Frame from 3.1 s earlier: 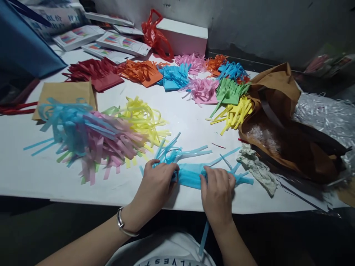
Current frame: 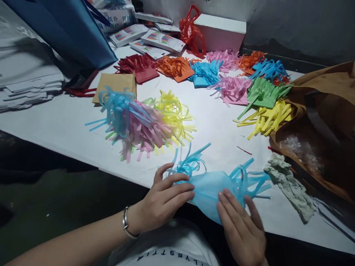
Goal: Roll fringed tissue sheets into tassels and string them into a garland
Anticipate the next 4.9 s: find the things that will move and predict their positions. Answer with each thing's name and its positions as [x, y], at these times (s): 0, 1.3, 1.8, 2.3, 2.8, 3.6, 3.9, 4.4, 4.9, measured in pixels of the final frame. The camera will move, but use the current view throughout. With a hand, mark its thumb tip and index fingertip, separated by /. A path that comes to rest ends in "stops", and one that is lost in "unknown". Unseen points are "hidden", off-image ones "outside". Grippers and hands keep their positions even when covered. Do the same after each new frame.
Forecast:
light blue fringed tissue sheet: [210, 192] [214, 181] [220, 184] [210, 176] [212, 183] [210, 181] stops
left hand: [188, 196]/[196, 198] [204, 171]/[197, 176] [203, 171]/[196, 175] [198, 166]/[201, 163] [200, 187]/[206, 188] [201, 170]/[195, 173] [203, 180]/[205, 180] [200, 173]/[196, 176] [203, 177]/[204, 179]
right hand: [228, 219]/[215, 209] [229, 182]/[228, 179] [302, 206]/[315, 192] [215, 195]/[206, 189] [217, 196]/[211, 189] [220, 183]/[218, 180] [212, 187]/[209, 186] [226, 184]/[225, 187] [214, 184]/[211, 185]

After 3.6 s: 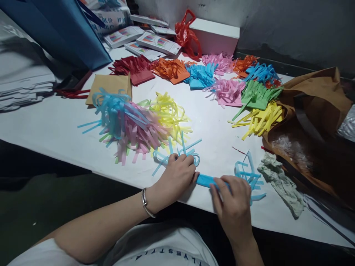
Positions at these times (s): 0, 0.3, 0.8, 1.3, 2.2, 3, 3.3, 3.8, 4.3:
light blue fringed tissue sheet: [205, 181] [205, 182] [207, 182] [205, 181] [206, 183] [212, 185] [209, 190] [227, 222] [262, 213]
left hand: [197, 171]/[191, 174] [199, 180]/[200, 180] [196, 173]/[192, 177] [199, 177]/[200, 179] [197, 175]/[197, 180] [205, 187]/[198, 192] [204, 189]/[205, 192] [243, 212]/[230, 212] [269, 195]/[266, 204]
right hand: [215, 183]/[213, 179] [207, 187]/[204, 186] [221, 184]/[220, 186] [209, 184]/[206, 185] [219, 186]/[216, 187] [218, 186]/[213, 188] [217, 195]/[211, 190] [242, 218]/[239, 204] [268, 205]/[260, 190]

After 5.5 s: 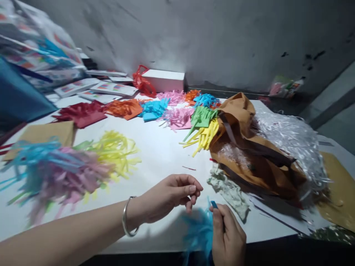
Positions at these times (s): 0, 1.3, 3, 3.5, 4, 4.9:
light blue fringed tissue sheet: [201, 231] [160, 250] [62, 168] stops
stack of orange fringed tissue sheets: [125, 109] [125, 109] [121, 107] [123, 88] [139, 179] [157, 222]
left hand: [202, 189]/[201, 192] [131, 231]/[142, 229] [127, 113]/[126, 109] [109, 80]/[109, 80] [93, 160]/[97, 168] [132, 208]/[142, 197]
right hand: [215, 212]/[209, 210] [143, 237]/[137, 248] unknown

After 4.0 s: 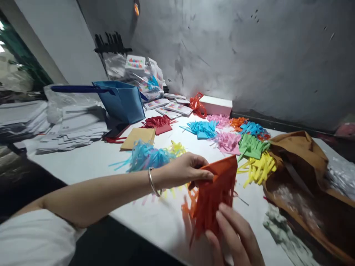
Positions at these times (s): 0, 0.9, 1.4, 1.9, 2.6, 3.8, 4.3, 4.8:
stack of orange fringed tissue sheets: [214, 194] [218, 244] [217, 241] [215, 246] [214, 242] [218, 238] [222, 239] [218, 239]
left hand: [220, 175]/[207, 179] [217, 221]/[215, 212] [216, 217]/[217, 212] [213, 215]/[217, 213] [214, 214]/[215, 213] [211, 210]/[208, 209] [211, 213]/[211, 214] [215, 224]/[216, 224]
right hand: [209, 227]/[216, 209] [211, 221]/[215, 219] [210, 222]/[219, 219] [215, 222]/[218, 216] [212, 224]/[212, 223] [287, 228]/[290, 238] [287, 230]/[292, 225] [223, 230]/[217, 224]

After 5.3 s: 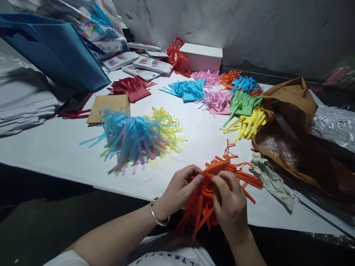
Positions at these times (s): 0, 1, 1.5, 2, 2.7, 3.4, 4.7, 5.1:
left hand: [205, 175]/[205, 179] [207, 177]/[207, 178] [208, 177]/[208, 179] [208, 177]/[208, 179] [209, 177]/[208, 179] [209, 180]/[209, 179] stops
right hand: [216, 183]/[209, 179] [211, 182]/[207, 183] [213, 181]/[208, 183] [213, 182]/[209, 184] stops

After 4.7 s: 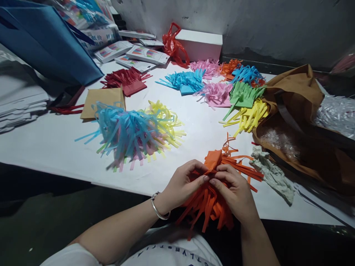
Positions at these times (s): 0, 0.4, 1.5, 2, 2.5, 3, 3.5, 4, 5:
stack of orange fringed tissue sheets: [210, 188] [210, 188] [210, 188] [210, 188] [213, 187] [211, 180] [218, 178] [219, 181] [213, 180]
left hand: [208, 176]/[207, 173] [208, 176]/[207, 173] [209, 176]/[208, 174] [209, 177]/[208, 174] [204, 177]/[209, 172] [198, 170]/[201, 163] [205, 171]/[204, 165] [208, 172]/[207, 167] [209, 169]/[207, 165]
right hand: [211, 179]/[210, 182] [211, 178]/[210, 181] [210, 183]/[211, 185] [212, 182]/[213, 185] [223, 172]/[216, 170] [229, 154]/[224, 151] [270, 165]/[269, 160] [262, 170]/[260, 166] [210, 175]/[208, 174]

